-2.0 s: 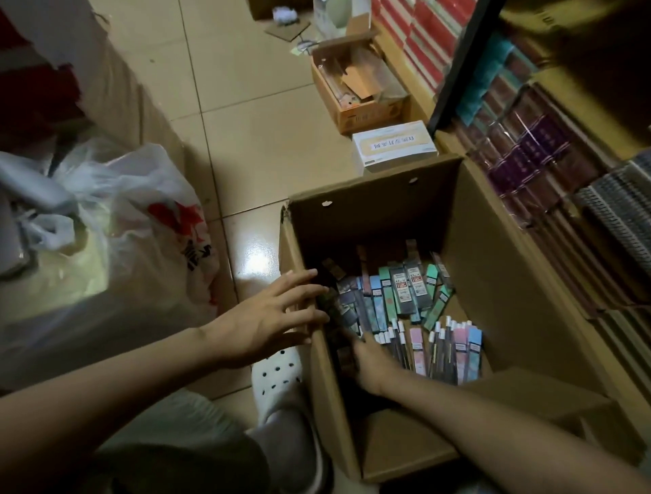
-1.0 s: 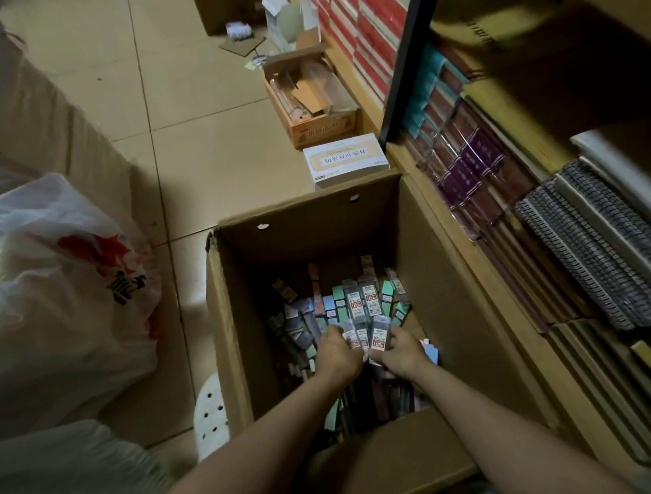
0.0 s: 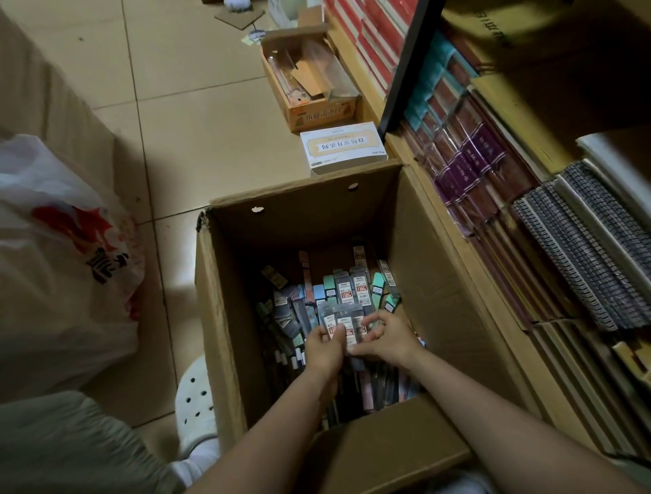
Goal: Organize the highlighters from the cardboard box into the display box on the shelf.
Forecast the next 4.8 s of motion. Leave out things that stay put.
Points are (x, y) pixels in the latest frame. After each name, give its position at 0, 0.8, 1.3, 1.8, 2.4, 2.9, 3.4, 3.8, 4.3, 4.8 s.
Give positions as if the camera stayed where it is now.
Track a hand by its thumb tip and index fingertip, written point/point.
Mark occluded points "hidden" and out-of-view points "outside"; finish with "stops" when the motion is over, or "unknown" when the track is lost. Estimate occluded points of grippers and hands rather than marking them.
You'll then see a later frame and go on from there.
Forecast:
pink slim case: (366, 389) (355, 372) (538, 313) hidden hidden hidden hidden hidden hidden hidden
bunch of grey cases with white labels: (345, 329) (319, 342) (414, 230) outside outside outside outside outside outside outside
left hand: (340, 326)/(341, 331) (320, 338)/(314, 338) (414, 231)/(407, 228) outside outside outside outside outside outside outside
right hand: (349, 352)/(361, 330) (353, 361)/(360, 337) (474, 242)/(493, 203) unknown

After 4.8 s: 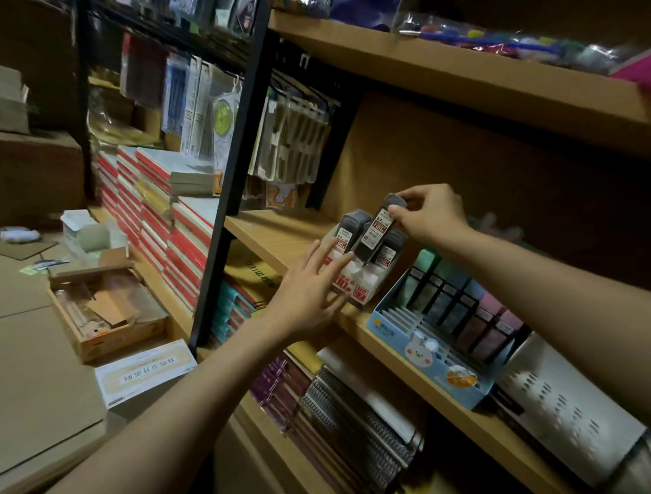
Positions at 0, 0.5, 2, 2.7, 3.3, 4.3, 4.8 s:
bunch of grey cases with white labels: (379, 227) (360, 248) hidden hidden hidden hidden hidden
left hand: (353, 290)/(353, 246) (348, 307)/(351, 252) outside outside outside outside outside
right hand: (389, 204)/(392, 195) (365, 232)/(370, 220) outside outside outside outside outside/(184, 493)

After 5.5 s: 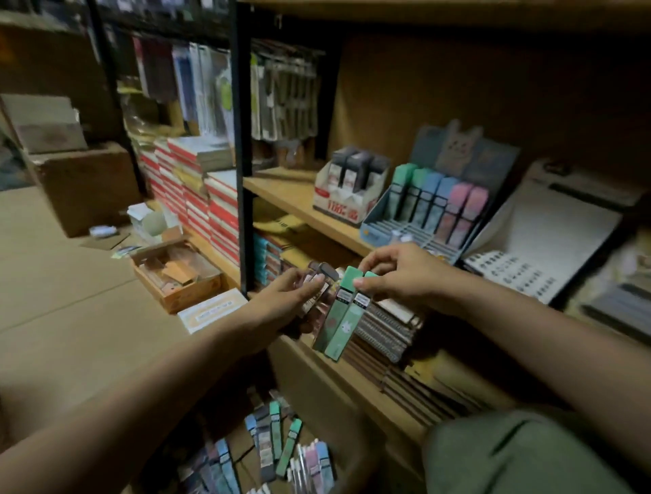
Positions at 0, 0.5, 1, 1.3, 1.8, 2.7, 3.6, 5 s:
grey case with white label: (319, 286) (362, 238) (322, 211) (325, 216) (331, 217) (339, 216) (348, 208) (363, 178)
grey case with white label: (307, 283) (353, 230) (311, 207) (314, 212) (321, 212) (325, 213) (329, 208) (309, 204)
green slim case: (348, 325) (427, 238) (407, 190) (405, 195) (404, 197) hidden (397, 204) (397, 204)
green slim case: (338, 309) (384, 244) (333, 217) (336, 223) (343, 225) (396, 198) (379, 201) (379, 201)
left hand: (327, 277)/(323, 281) (384, 250)/(375, 235) (340, 219)/(332, 208) (344, 224)/(333, 213) (349, 226)/(339, 216) (337, 214)/(340, 208) (343, 206)/(349, 198) (310, 196)/(314, 190)
right hand: (354, 285)/(359, 279) (437, 211)/(445, 200) (411, 170)/(413, 156) (409, 175)/(416, 158) (406, 175)/(416, 163) (398, 178)/(403, 164) (347, 202)/(350, 185) (347, 141)/(345, 139)

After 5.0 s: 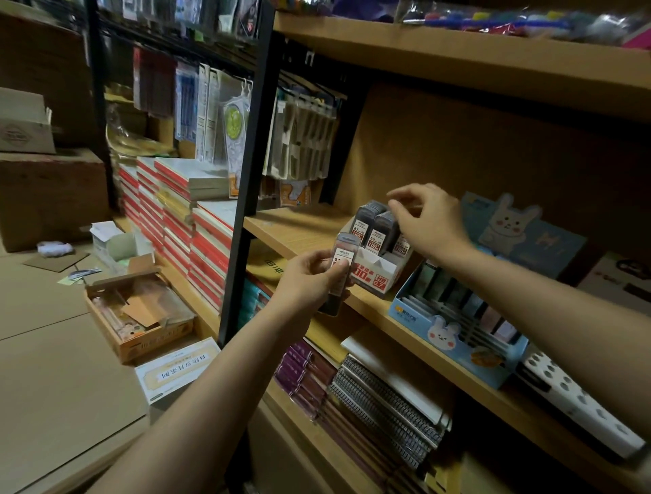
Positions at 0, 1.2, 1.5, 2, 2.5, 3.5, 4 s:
grey case with white label: (340, 270) (398, 247) (403, 245) stops
left hand: (343, 261)/(345, 252) (382, 290)/(381, 244) (381, 304)/(385, 255) (241, 480)/(244, 468) outside outside outside
right hand: (389, 200)/(386, 196) (400, 226)/(406, 226) (411, 221)/(415, 211) (293, 451)/(285, 449) outside outside outside

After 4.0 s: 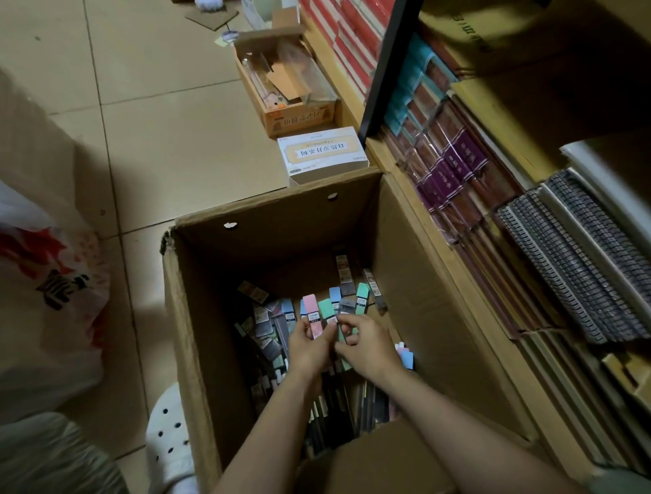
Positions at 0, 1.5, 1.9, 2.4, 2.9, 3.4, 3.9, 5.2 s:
green slim case: (361, 298) (467, 229) outside outside hidden outside outside outside
green slim case: (329, 314) (404, 285) outside outside outside outside outside outside
grey case with white label: (347, 310) (433, 276) outside outside outside outside outside outside
pink slim case: (313, 316) (387, 236) outside outside outside outside outside outside
left hand: (333, 323)/(329, 320) (415, 250)/(425, 239) outside outside outside outside outside outside
right hand: (334, 344)/(333, 315) (451, 269)/(457, 234) outside unknown

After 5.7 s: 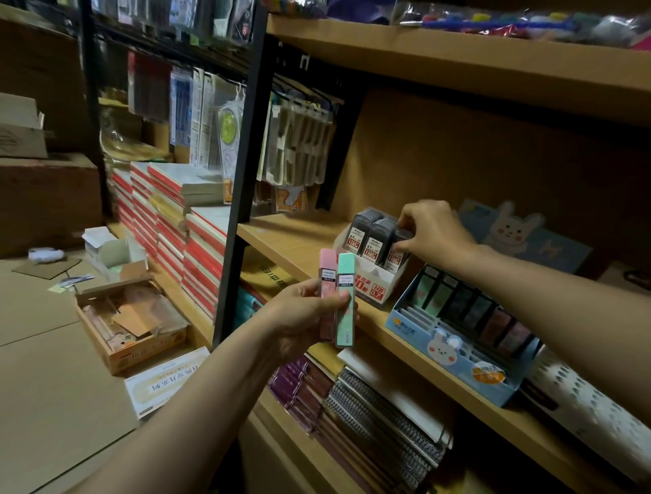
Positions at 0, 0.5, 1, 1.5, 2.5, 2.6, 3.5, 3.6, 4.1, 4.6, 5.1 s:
green slim case: (346, 299) (410, 313) (469, 278) (439, 281) (447, 285) (447, 285) (447, 285) (447, 285) (447, 285) hidden hidden
pink slim case: (328, 293) (377, 299) (359, 282) (372, 282) (514, 284) (522, 302) (486, 308) (482, 304) (482, 304) hidden hidden
left hand: (347, 297)/(353, 286) (403, 306)/(411, 300) (375, 296)/(375, 303) (378, 299)/(381, 308) (467, 376)/(473, 321) (469, 398)/(479, 340) (454, 399)/(473, 345) (453, 402)/(473, 347) outside outside outside
right hand: (393, 249)/(400, 231) (411, 275)/(415, 260) (473, 248)/(481, 234) (444, 249)/(450, 240) (541, 274)/(546, 250) (554, 290)/(555, 266) (505, 307)/(516, 279) (511, 297)/(522, 261) outside outside outside

